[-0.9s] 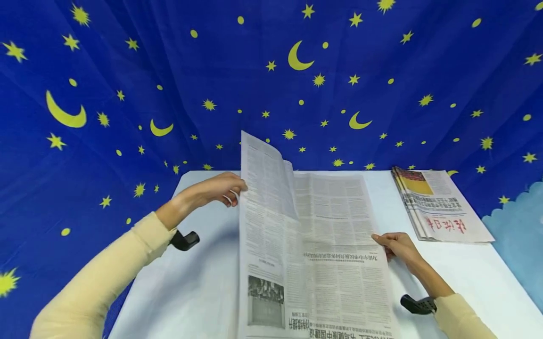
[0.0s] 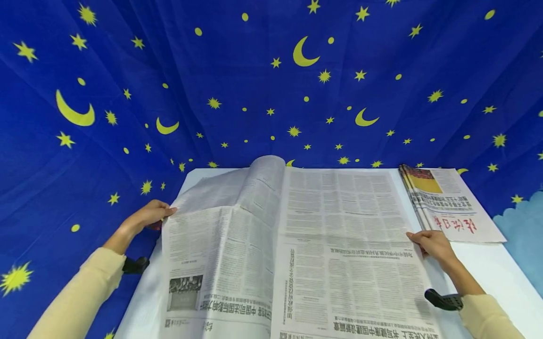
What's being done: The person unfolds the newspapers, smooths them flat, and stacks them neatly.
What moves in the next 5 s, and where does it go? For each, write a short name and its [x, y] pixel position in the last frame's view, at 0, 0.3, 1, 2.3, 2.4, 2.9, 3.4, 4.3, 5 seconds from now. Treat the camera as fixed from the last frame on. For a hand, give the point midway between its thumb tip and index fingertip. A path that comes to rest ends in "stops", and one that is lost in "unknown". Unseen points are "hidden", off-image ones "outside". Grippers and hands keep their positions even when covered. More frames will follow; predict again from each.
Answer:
left hand: [170, 214] [161, 221] [166, 222] [166, 225] [167, 226] [238, 219] [317, 234] [358, 247] [362, 234]
right hand: [410, 240] [418, 242] [420, 241] [420, 238] [419, 238] [421, 237] [428, 231] [431, 224] [437, 229]

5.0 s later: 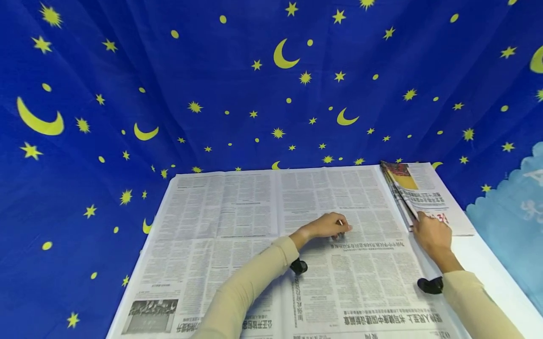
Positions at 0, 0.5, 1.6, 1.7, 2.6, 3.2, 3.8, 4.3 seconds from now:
newspaper with red masthead: [424, 200] [410, 214] [356, 235] [354, 237] [310, 253] [300, 260] [296, 264] [296, 264]
left hand: [349, 231] [358, 221] [340, 236] [335, 238] [287, 255] [270, 268] [262, 254] [266, 220]
right hand: [418, 221] [404, 232] [349, 258] [345, 260] [311, 280] [322, 266] [324, 271] [324, 271]

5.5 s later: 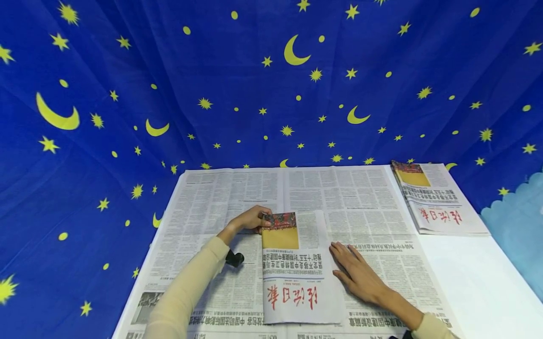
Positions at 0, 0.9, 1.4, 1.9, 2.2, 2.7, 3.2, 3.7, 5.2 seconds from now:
newspaper with red masthead: [297, 264] [297, 264] [297, 264] [299, 266] [300, 267] [300, 265] [299, 267] [285, 267] [266, 273]
left hand: [271, 225] [271, 223] [271, 215] [270, 216] [270, 216] [267, 215] [261, 222] [257, 227] [217, 236]
right hand: [329, 260] [322, 272] stops

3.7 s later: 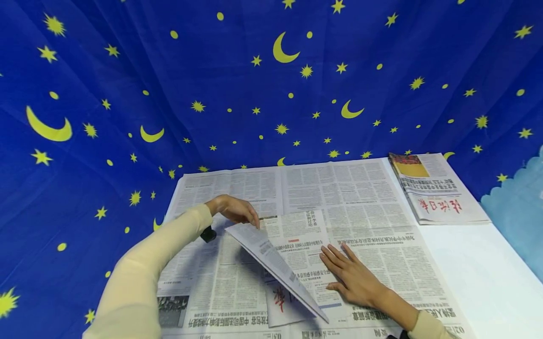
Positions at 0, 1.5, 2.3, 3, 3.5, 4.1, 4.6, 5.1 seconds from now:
newspaper with red masthead: [284, 266] [265, 272] [283, 273] [290, 273] stops
left hand: [255, 227] [216, 238] [226, 232] [234, 233] [238, 281] [243, 318] [239, 327] [236, 331]
right hand: [321, 270] [321, 271] [344, 275] [348, 276] [352, 277] [354, 293] [361, 321] [362, 335]

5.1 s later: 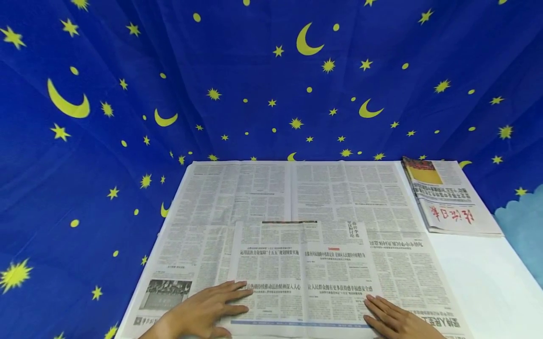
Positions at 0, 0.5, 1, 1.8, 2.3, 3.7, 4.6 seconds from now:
left hand: [240, 322] [238, 324] [242, 321] [234, 323] [230, 297] [233, 306] [233, 312]
right hand: [365, 337] [367, 335] [370, 326] [373, 307] [381, 300] [334, 322] [333, 322]

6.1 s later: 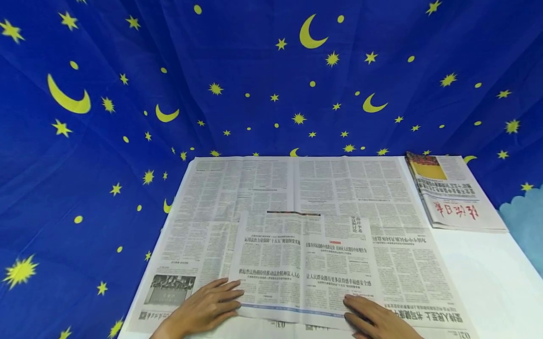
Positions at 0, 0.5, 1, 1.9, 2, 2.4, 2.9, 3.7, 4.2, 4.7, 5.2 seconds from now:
left hand: [239, 311] [237, 300] [237, 303] [242, 298] [241, 298] [241, 300] [240, 295] [230, 272] [242, 275] [242, 265] [237, 255]
right hand: [344, 328] [341, 324] [340, 323] [288, 309] [278, 309] [274, 302] [295, 316] [358, 288] [371, 274] [380, 275] [377, 250]

